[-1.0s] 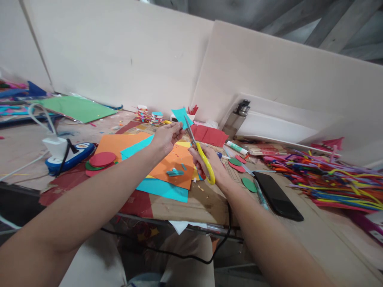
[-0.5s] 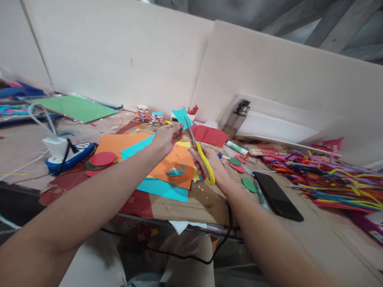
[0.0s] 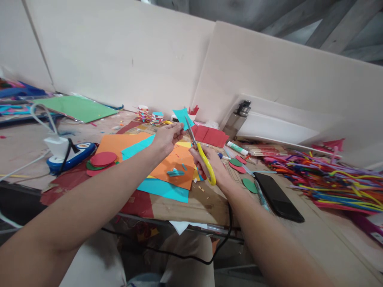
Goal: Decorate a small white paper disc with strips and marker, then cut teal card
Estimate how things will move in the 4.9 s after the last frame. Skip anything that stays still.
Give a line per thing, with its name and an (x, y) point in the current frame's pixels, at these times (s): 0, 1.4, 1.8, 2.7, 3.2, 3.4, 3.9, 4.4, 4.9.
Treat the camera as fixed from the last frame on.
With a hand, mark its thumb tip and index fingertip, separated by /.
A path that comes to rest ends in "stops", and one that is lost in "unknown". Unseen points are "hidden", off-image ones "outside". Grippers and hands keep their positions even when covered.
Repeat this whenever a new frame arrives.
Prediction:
yellow and red handled scissors: (199, 149) (219, 139) (219, 140) (214, 142) (215, 142) (212, 143) (199, 150) stops
small teal card piece: (183, 119) (203, 137) (203, 137) (204, 136) (204, 135) (193, 125) (185, 119) stops
left hand: (183, 124)/(182, 125) (201, 141)/(197, 143) (200, 141)/(197, 143) (200, 142)/(199, 143) (201, 141)/(198, 143) (192, 130)/(190, 132) (184, 125)/(182, 125) stops
right hand: (187, 151)/(194, 158) (205, 140)/(211, 135) (205, 139)/(211, 133) (200, 144)/(209, 139) (201, 142)/(208, 138) (202, 139)/(204, 140) (190, 149)/(196, 156) (190, 148)/(195, 155) (192, 146)/(196, 156)

